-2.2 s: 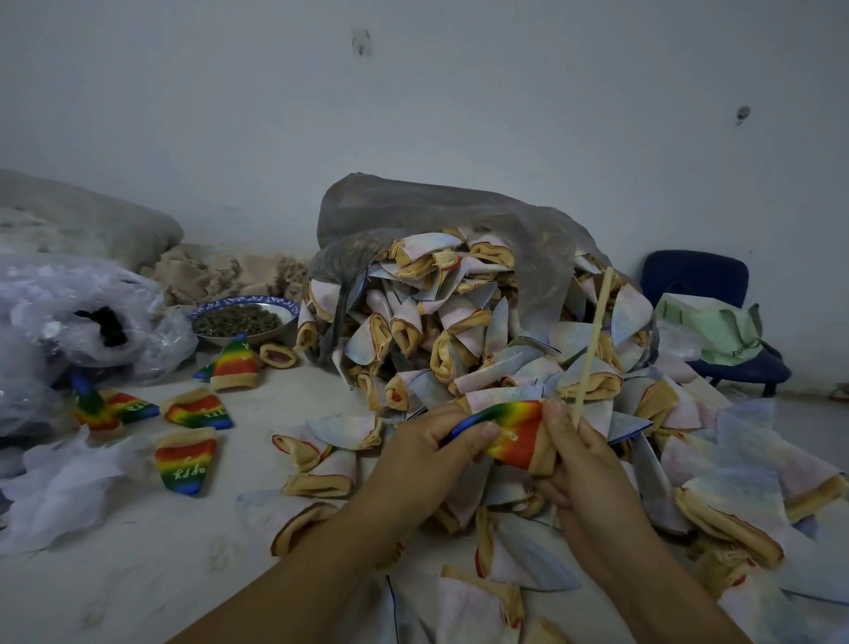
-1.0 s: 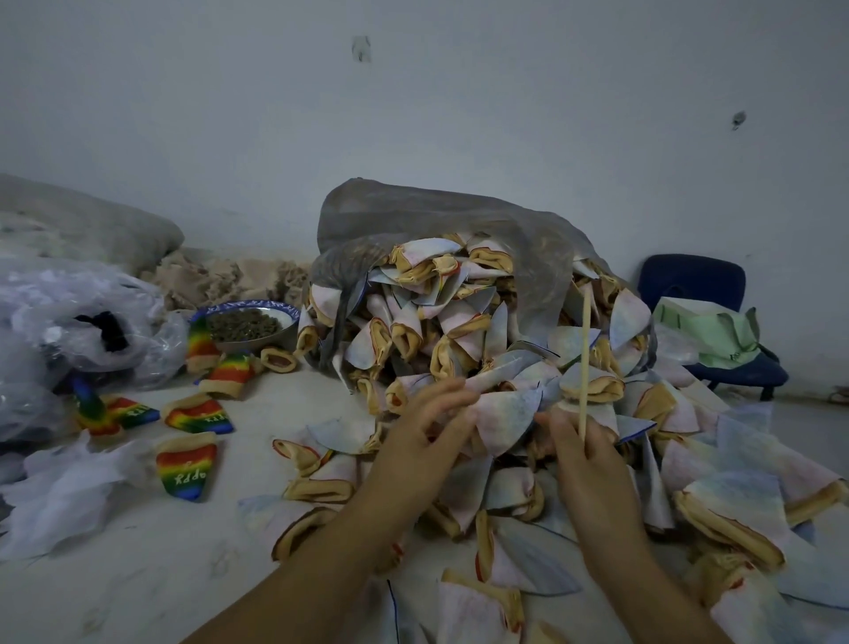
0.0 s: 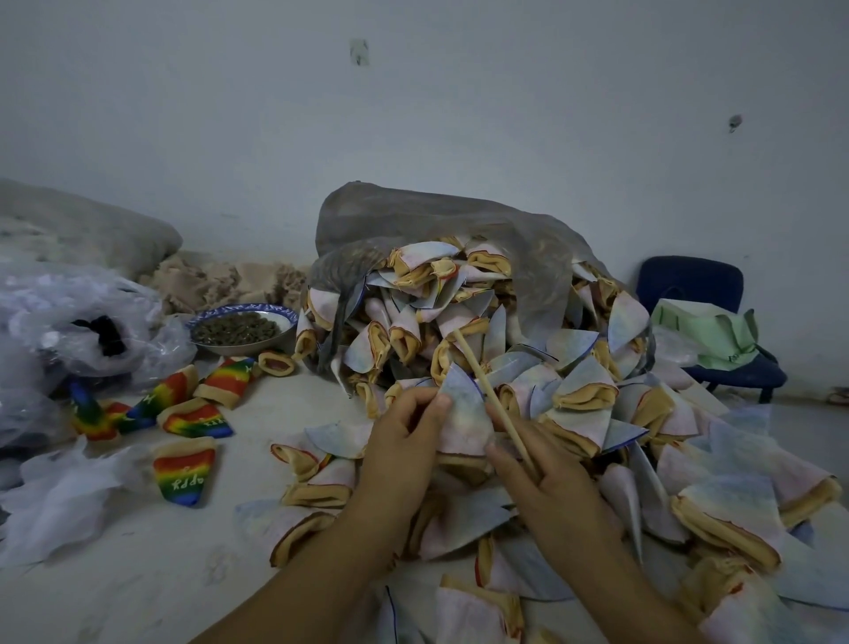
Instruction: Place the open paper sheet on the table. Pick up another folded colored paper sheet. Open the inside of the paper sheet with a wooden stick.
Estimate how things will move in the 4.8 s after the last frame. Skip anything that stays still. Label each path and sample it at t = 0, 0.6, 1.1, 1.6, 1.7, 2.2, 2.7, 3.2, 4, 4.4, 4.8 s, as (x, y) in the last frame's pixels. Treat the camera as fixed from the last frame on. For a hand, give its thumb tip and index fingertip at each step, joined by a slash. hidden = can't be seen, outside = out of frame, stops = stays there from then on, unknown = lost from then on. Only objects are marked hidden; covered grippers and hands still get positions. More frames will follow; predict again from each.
wooden stick: (494, 400) (535, 381) (495, 406) (563, 377) (563, 377) (558, 372) (542, 379) (560, 381) (438, 431) (436, 443) (400, 412)
triangular sheet with pale and rainbow sides: (463, 420) (495, 433) (482, 433) (503, 430) (501, 431) (497, 456) (491, 442) (486, 429) (381, 409) (390, 409) (368, 391)
left hand: (445, 392)/(460, 399) (479, 419)/(497, 413) (477, 415)/(480, 434) (499, 432)/(511, 405) (493, 427)/(508, 412) (491, 424)/(511, 448) (483, 427)/(494, 432) (466, 398)/(484, 408) (378, 367)/(397, 375) (397, 371)/(408, 386) (457, 396)/(459, 444)
right hand: (488, 446)/(480, 401) (521, 429)/(515, 440) (482, 445)/(477, 413) (521, 430)/(510, 434) (521, 432)/(506, 438) (514, 425)/(496, 446) (512, 436)/(498, 444) (510, 425)/(489, 439) (491, 469)/(490, 491) (473, 467)/(465, 471) (452, 457)/(445, 470)

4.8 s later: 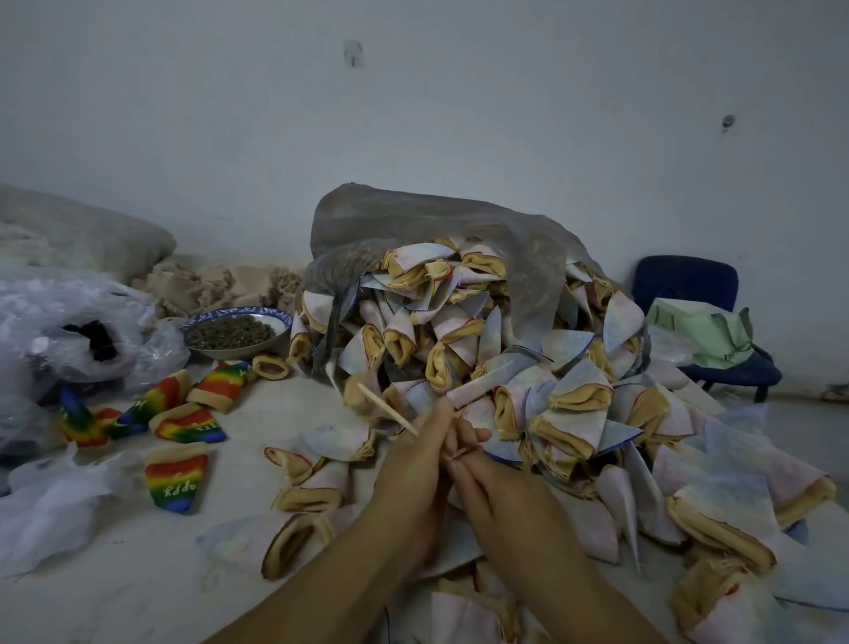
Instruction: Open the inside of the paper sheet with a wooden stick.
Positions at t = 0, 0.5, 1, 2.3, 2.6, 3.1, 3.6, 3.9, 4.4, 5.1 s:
wooden stick: (395, 416) (449, 407) (450, 415) (429, 435) (427, 437) (425, 440) (426, 439) (438, 443) (434, 449) (429, 432)
triangular sheet with pale and rainbow sides: (362, 394) (315, 427) (351, 387) (366, 402) (360, 403) (364, 405) (381, 403) (405, 406) (399, 419) (380, 399)
left hand: (452, 398)/(454, 447) (388, 381)/(396, 390) (371, 374)/(376, 362) (350, 362)/(381, 368) (344, 363)/(370, 370) (354, 363)/(373, 377) (381, 372)/(396, 387) (404, 384)/(415, 380) (411, 384)/(408, 407) (356, 376)/(411, 375)
right hand: (447, 461)/(441, 473) (489, 453)/(476, 464) (491, 455)/(482, 465) (475, 471)/(474, 479) (473, 472)/(473, 478) (470, 473)/(468, 474) (466, 474)/(468, 483) (470, 467)/(471, 482) (461, 476)/(457, 484) (468, 469)/(477, 487)

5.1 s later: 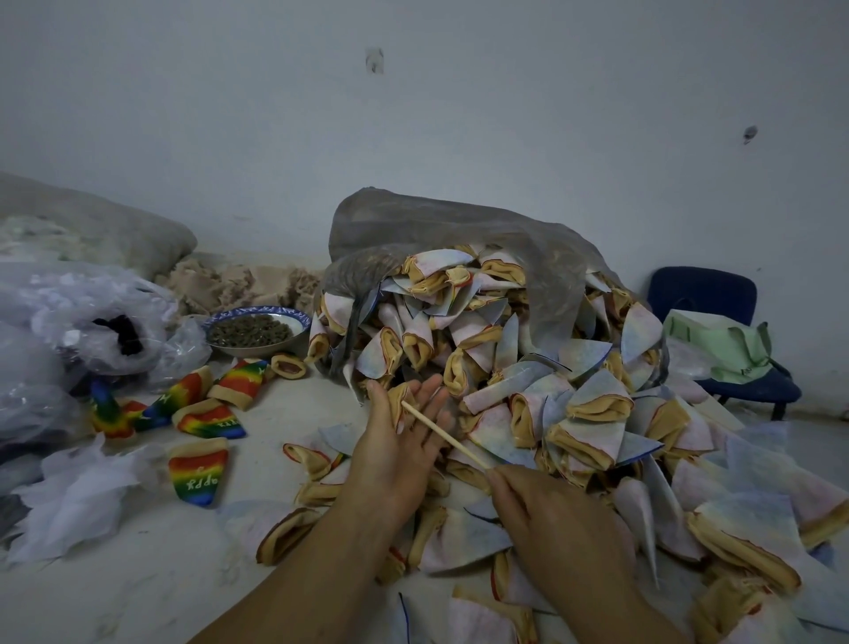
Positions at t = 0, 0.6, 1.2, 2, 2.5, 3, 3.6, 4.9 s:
wooden stick: (447, 437) (464, 449) (499, 394) (550, 398) (572, 393) (505, 407) (488, 417) (468, 452)
triangular sheet with pale and rainbow sides: (399, 402) (413, 404) (437, 404) (502, 453) (493, 453) (493, 455) (443, 409) (434, 412)
left hand: (375, 378)/(429, 380) (441, 397)/(434, 390) (461, 388)/(478, 392) (496, 428)/(507, 434) (489, 423)/(491, 438) (488, 422)/(493, 444) (427, 384)/(434, 400) (421, 382)/(447, 401)
right hand: (486, 475)/(493, 493) (482, 487)/(504, 503) (512, 444)/(495, 469) (518, 447)/(509, 448) (536, 438)/(527, 439) (508, 453)/(517, 471) (526, 457)/(518, 472) (489, 478)/(497, 502)

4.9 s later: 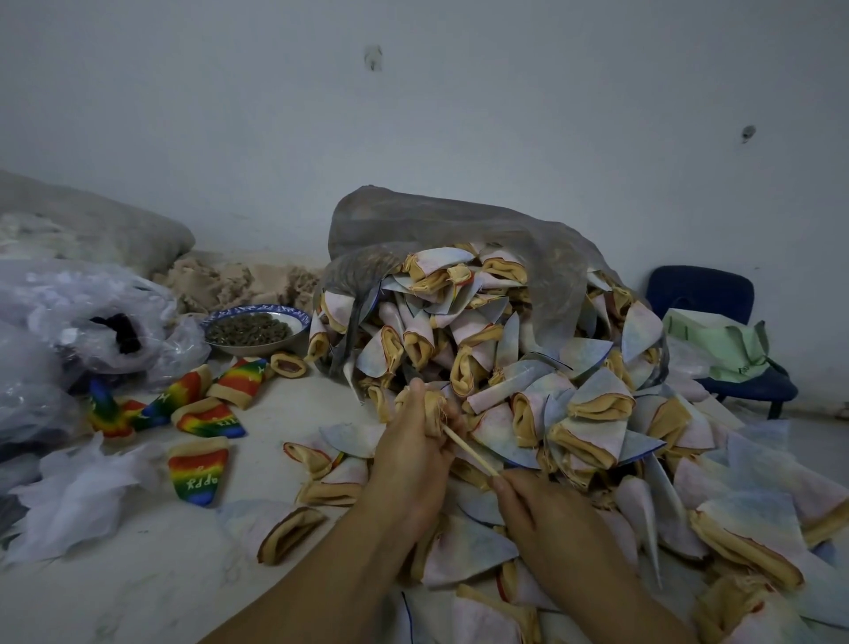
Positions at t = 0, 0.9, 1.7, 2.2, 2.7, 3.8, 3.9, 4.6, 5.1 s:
wooden stick: (470, 450) (477, 449) (486, 439) (475, 447) (477, 445) (476, 447) (469, 452) (473, 443) (485, 431)
triangular sheet with pale and rainbow sides: (435, 410) (424, 394) (444, 404) (433, 411) (436, 405) (442, 405) (440, 409) (435, 405) (444, 386)
left hand: (423, 380)/(449, 400) (488, 393)/(495, 437) (425, 368)/(447, 365) (395, 360)/(429, 372) (403, 359)/(424, 366) (424, 375)/(438, 400) (423, 367)/(433, 384) (434, 373)/(440, 399) (434, 382)/(454, 387)
right hand: (491, 476)/(499, 501) (480, 465)/(473, 483) (506, 466)/(500, 480) (494, 474)/(482, 488) (502, 466)/(480, 498) (500, 468)/(489, 491) (491, 470)/(478, 496) (488, 461)/(476, 476) (513, 462)/(511, 481)

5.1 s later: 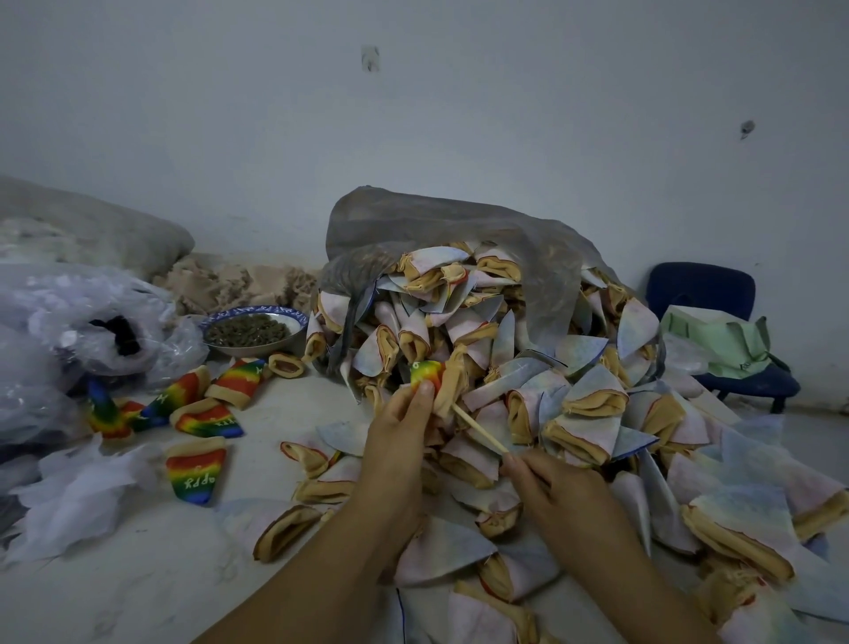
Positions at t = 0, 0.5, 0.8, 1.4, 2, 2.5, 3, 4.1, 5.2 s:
wooden stick: (479, 429) (491, 439) (498, 438) (505, 429) (522, 427) (523, 432) (500, 446) (499, 442) (496, 435)
triangular sheet with pale and rainbow sides: (438, 384) (456, 394) (467, 396) (458, 393) (475, 397) (481, 398) (462, 411) (454, 411) (461, 391)
left hand: (428, 380)/(448, 385) (451, 390)/(470, 413) (460, 396)/(467, 441) (443, 395)/(463, 415) (460, 398)/(464, 427) (469, 397)/(478, 396) (441, 381)/(469, 389) (428, 382)/(462, 381) (438, 377)/(467, 388)
right hand: (506, 459)/(505, 478) (511, 463)/(509, 478) (507, 455)/(503, 471) (523, 451)/(516, 461) (534, 446)/(522, 459) (532, 447)/(531, 460) (514, 456)/(515, 473) (515, 454)/(512, 469) (517, 451)/(503, 491)

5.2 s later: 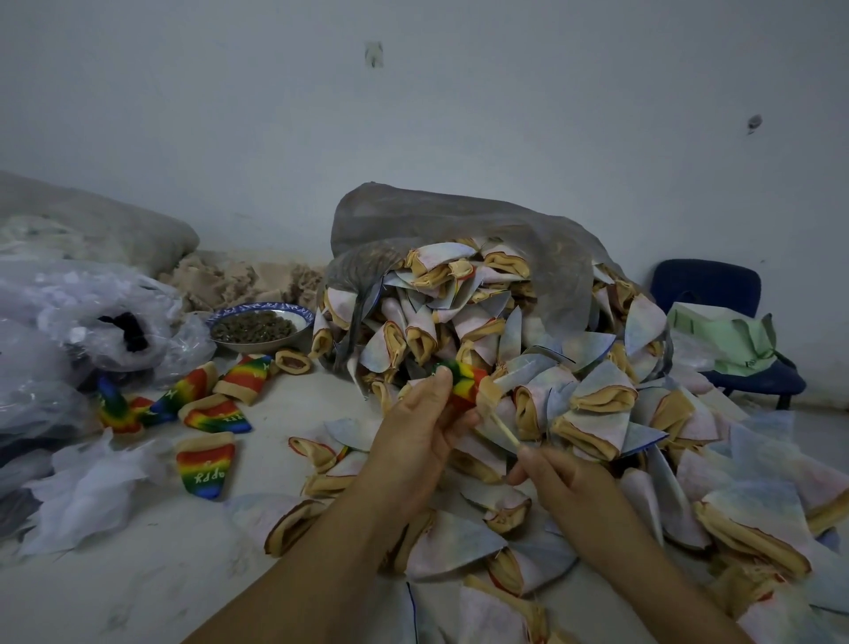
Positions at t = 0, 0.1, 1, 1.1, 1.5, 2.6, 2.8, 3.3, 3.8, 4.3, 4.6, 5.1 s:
wooden stick: (505, 430) (506, 433) (509, 437) (501, 438) (490, 445) (488, 445) (494, 436) (490, 437) (506, 434) (508, 429) (501, 431) (531, 441)
triangular sheet with pale and rainbow sides: (470, 386) (469, 393) (471, 409) (471, 406) (470, 405) (470, 401) (457, 401) (455, 388) (463, 395) (463, 396) (466, 395) (483, 418)
left hand: (447, 373)/(476, 383) (452, 373)/(472, 388) (461, 381)/(462, 416) (457, 377)/(458, 419) (452, 373)/(471, 414) (463, 372)/(473, 430) (437, 376)/(451, 434) (445, 380)/(459, 435) (454, 374)/(467, 368) (465, 370)/(461, 404) (458, 380)/(463, 420) (483, 395)/(490, 434)
right hand: (526, 446)/(512, 486) (525, 450)/(518, 484) (529, 458)/(531, 488) (524, 454)/(529, 494) (497, 459)/(504, 509) (499, 455)/(497, 504) (518, 458)/(517, 491) (506, 451)/(508, 507) (523, 454)/(536, 499) (535, 451)/(538, 491) (521, 448)/(521, 493) (551, 459)/(554, 483)

